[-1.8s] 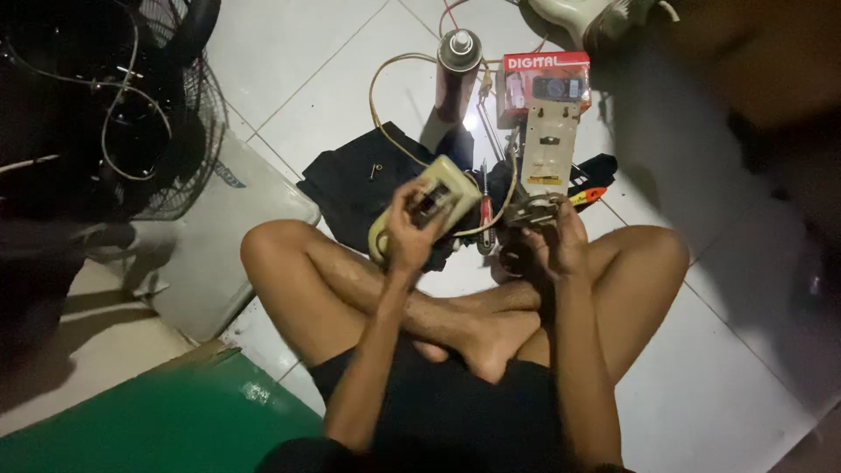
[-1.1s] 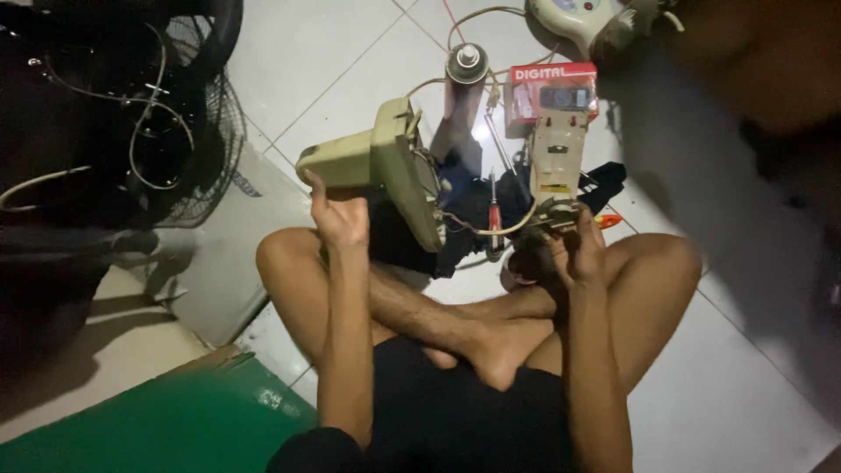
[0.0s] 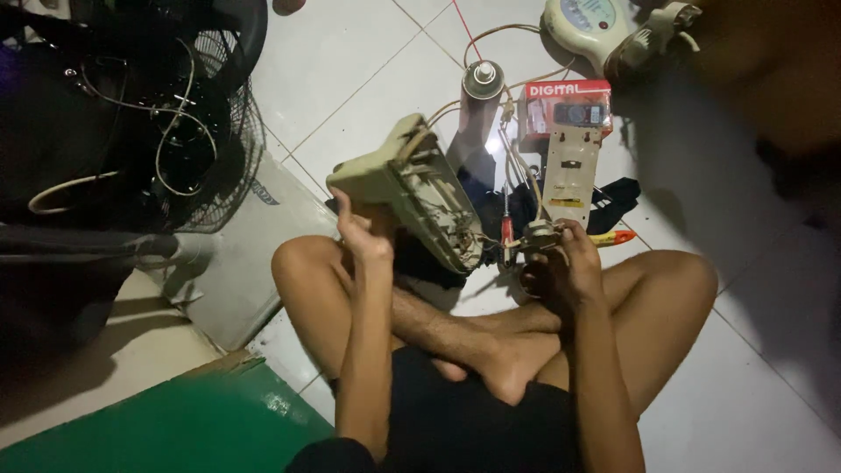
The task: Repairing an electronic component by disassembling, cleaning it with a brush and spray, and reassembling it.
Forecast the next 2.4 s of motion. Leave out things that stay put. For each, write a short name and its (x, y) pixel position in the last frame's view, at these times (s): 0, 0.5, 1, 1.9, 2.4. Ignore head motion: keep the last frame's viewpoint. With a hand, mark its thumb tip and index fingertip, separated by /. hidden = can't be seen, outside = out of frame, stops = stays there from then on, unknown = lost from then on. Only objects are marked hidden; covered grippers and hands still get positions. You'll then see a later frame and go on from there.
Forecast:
beige fan base housing: (414, 194) (426, 201) (441, 209) (462, 216) (435, 221)
small beige plastic pivot bracket: (541, 236) (543, 242) (541, 240) (546, 237) (492, 238)
left hand: (340, 205)/(347, 196) (351, 196)/(361, 181) (377, 195)/(367, 186) (469, 223)/(444, 189) (339, 215)/(366, 194)
right hand: (565, 228)/(556, 224) (564, 227)/(550, 224) (564, 229)/(549, 224) (569, 228)/(554, 223) (507, 237)/(505, 223)

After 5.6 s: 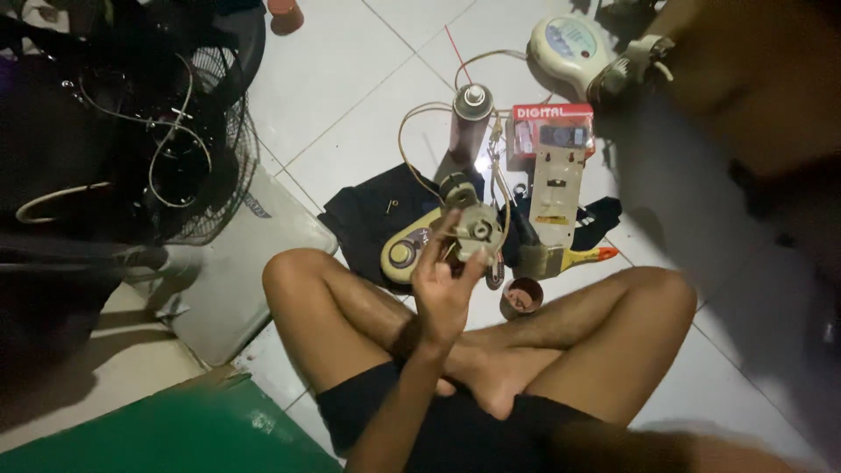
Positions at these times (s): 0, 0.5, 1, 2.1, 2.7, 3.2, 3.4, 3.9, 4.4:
small beige plastic pivot bracket: (478, 233) (503, 247) (493, 263) (501, 263) (514, 268) (518, 281) (522, 282) (531, 291) (499, 269)
metal torsion spring: hidden hidden (510, 276) (514, 274) (529, 276) hidden hidden hidden (509, 283)
left hand: (490, 254)/(457, 211) (510, 284)/(488, 245) (487, 278)/(483, 237) (494, 267)/(487, 234) (492, 265)/(502, 243) (516, 281)/(510, 254) (515, 289)/(513, 259) (513, 312)/(522, 285) (500, 287)/(490, 239)
right hand: (605, 471)/(611, 463) (486, 276)/(483, 261) (530, 252)/(535, 255) (542, 253)/(540, 268) (556, 241)/(540, 256) (524, 242)/(515, 262) (531, 240)/(517, 254) (554, 266)/(537, 264) (533, 270)/(543, 272)

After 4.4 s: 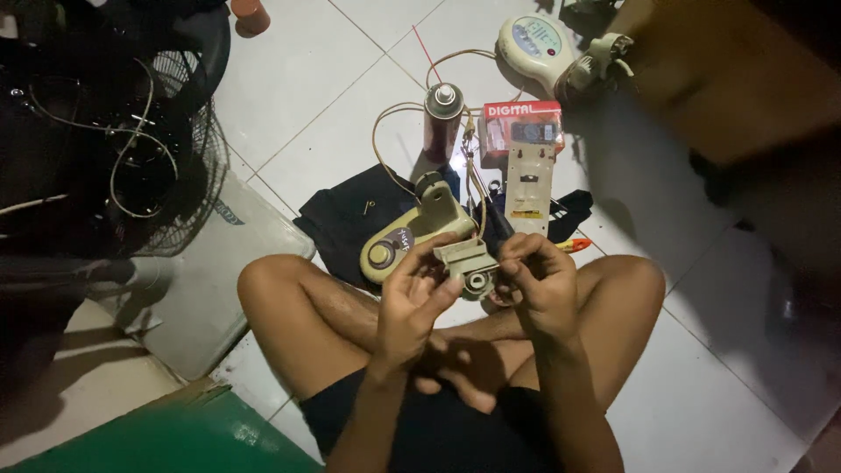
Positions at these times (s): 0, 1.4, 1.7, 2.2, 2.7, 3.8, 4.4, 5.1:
small beige plastic pivot bracket: (469, 264) (439, 257) (359, 248) (381, 232) (394, 240) (436, 248) (441, 240) (443, 226)
spray can with red straw: (443, 122) (443, 122) (443, 122) (422, 122) (423, 122) (443, 119) stops
paintbrush with yellow and orange handle: (568, 246) (568, 246) (568, 246) (568, 246) (568, 246) (542, 249) (537, 249) (519, 253)
metal torsion spring: (480, 277) hidden hidden (388, 236) (401, 246) hidden hidden hidden
left hand: (470, 282)/(459, 235) (443, 266)/(426, 235) (355, 250)/(352, 254) (395, 250)/(370, 229) (412, 261)/(371, 214) (443, 262)/(422, 242) (447, 254)/(427, 240) (457, 245)/(443, 234)
right hand: (503, 263)/(513, 264) (472, 260)/(473, 261) (489, 244)/(495, 243) (424, 141)/(448, 92) (412, 140)/(443, 96) (581, 234)/(576, 240) (531, 247)/(534, 238) (520, 253)/(525, 245)

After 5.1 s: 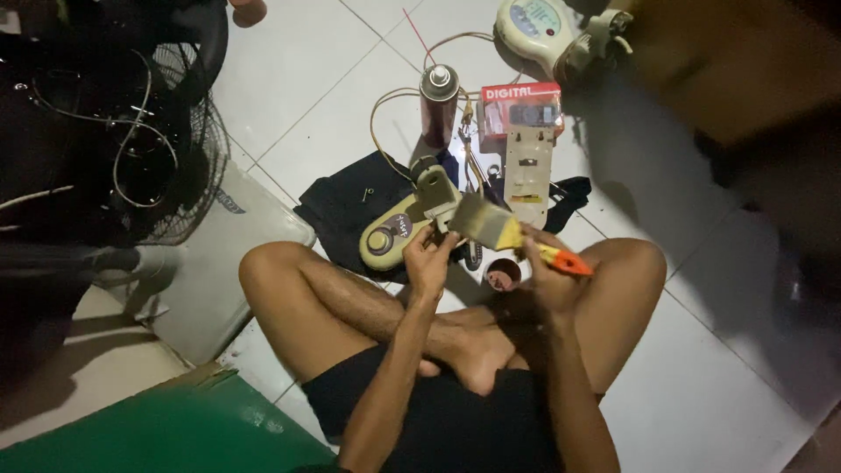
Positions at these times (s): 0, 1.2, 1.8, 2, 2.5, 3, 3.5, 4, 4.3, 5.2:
small beige plastic pivot bracket: (442, 214) (434, 212) (417, 225) (417, 220) (414, 211) (440, 202) (449, 203) (451, 207) stops
spray can with red straw: (439, 105) (439, 105) (439, 105) (439, 105) (501, 75) (543, 311) (521, 315) (519, 311) (519, 309) (512, 313)
paintbrush with yellow and orange handle: (513, 235) (549, 203) (518, 236) (524, 232) stops
metal torsion spring: hidden hidden hidden hidden hidden (447, 205) (458, 210) (460, 214) stops
left hand: (455, 233)/(441, 222) (436, 224)/(430, 214) (424, 237)/(406, 217) (427, 236)/(411, 221) (423, 226)/(408, 207) (452, 224)/(431, 197) (460, 230)/(438, 200) (463, 231)/(443, 206) (466, 232)/(436, 205) (443, 235)/(441, 210)
right hand: (518, 240)/(522, 232) (554, 204)/(565, 200) (531, 192)/(557, 188) (446, 129)/(487, 75) (498, 74)/(571, 23) (517, 325)/(554, 282) (494, 325)/(530, 287) (489, 322)/(526, 282) (488, 319)/(527, 280) (484, 324)/(520, 282)

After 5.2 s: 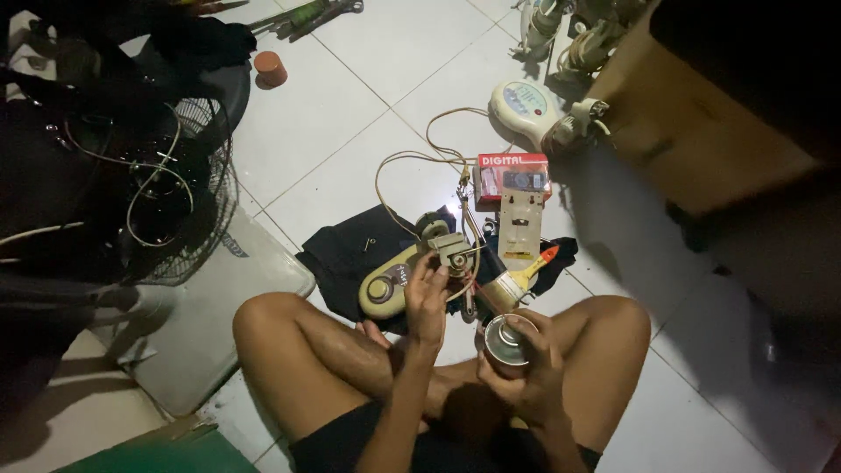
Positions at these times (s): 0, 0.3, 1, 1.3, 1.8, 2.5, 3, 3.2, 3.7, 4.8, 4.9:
spray can with red straw: (509, 346) (507, 346) (514, 338) (516, 336) (514, 335) (513, 339) (539, 245) (508, 180) (442, 152) (435, 156) (435, 156)
metal torsion spring: (459, 258) (460, 257) (461, 256) (460, 256) (461, 257) (458, 257) (447, 256) (444, 259) (446, 263) (462, 271) (463, 275)
left hand: (443, 274)/(441, 250) (435, 265)/(441, 252) (438, 261)/(443, 251) (438, 261)/(444, 252) (439, 263)/(446, 255) (437, 262)/(442, 253) (426, 255)/(430, 253) (419, 254)/(432, 251) (420, 265)/(436, 259) (438, 268)/(441, 260) (442, 270)/(443, 261)
right hand: (481, 358)/(515, 316) (481, 358)/(512, 317) (487, 350)/(519, 310) (490, 346)/(525, 309) (487, 347)/(518, 309) (488, 351)/(516, 311) (510, 249)/(564, 199) (478, 183)/(522, 135) (429, 161)/(442, 120) (488, 268)/(492, 255) (487, 274)/(492, 264)

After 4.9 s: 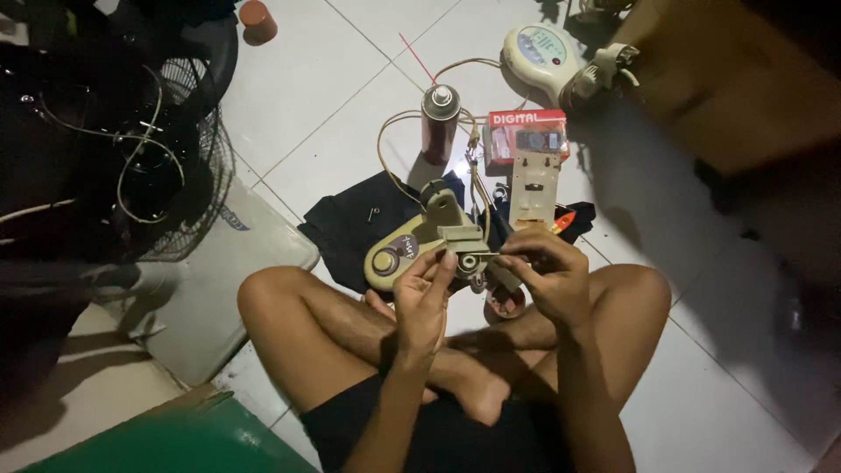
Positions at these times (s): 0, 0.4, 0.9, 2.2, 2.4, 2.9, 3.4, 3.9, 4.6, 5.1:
small beige plastic pivot bracket: (465, 252) (461, 254) (469, 255) (474, 257) (475, 259) (478, 260) (482, 265) (482, 261) (465, 257) (458, 250)
metal torsion spring: (473, 259) (467, 264) (477, 262) (492, 261) (499, 267) (487, 266) (485, 270) (486, 268) (484, 259) (518, 266)
left hand: (450, 254)/(451, 243) (444, 256)/(448, 242) (456, 257)/(452, 242) (454, 255)/(457, 248) (457, 256)/(461, 251) (462, 258)/(462, 248) (465, 263)/(465, 252) (477, 273)/(464, 248) (447, 256)/(446, 248) (438, 253)/(438, 245)
right hand: (499, 259)/(505, 248) (486, 273)/(495, 271) (498, 267)/(499, 261) (520, 261)/(527, 257) (527, 262)/(534, 258) (516, 266)/(522, 263) (509, 269)/(516, 266) (512, 270)/(517, 266) (508, 262)/(510, 256) (536, 252)/(535, 255)

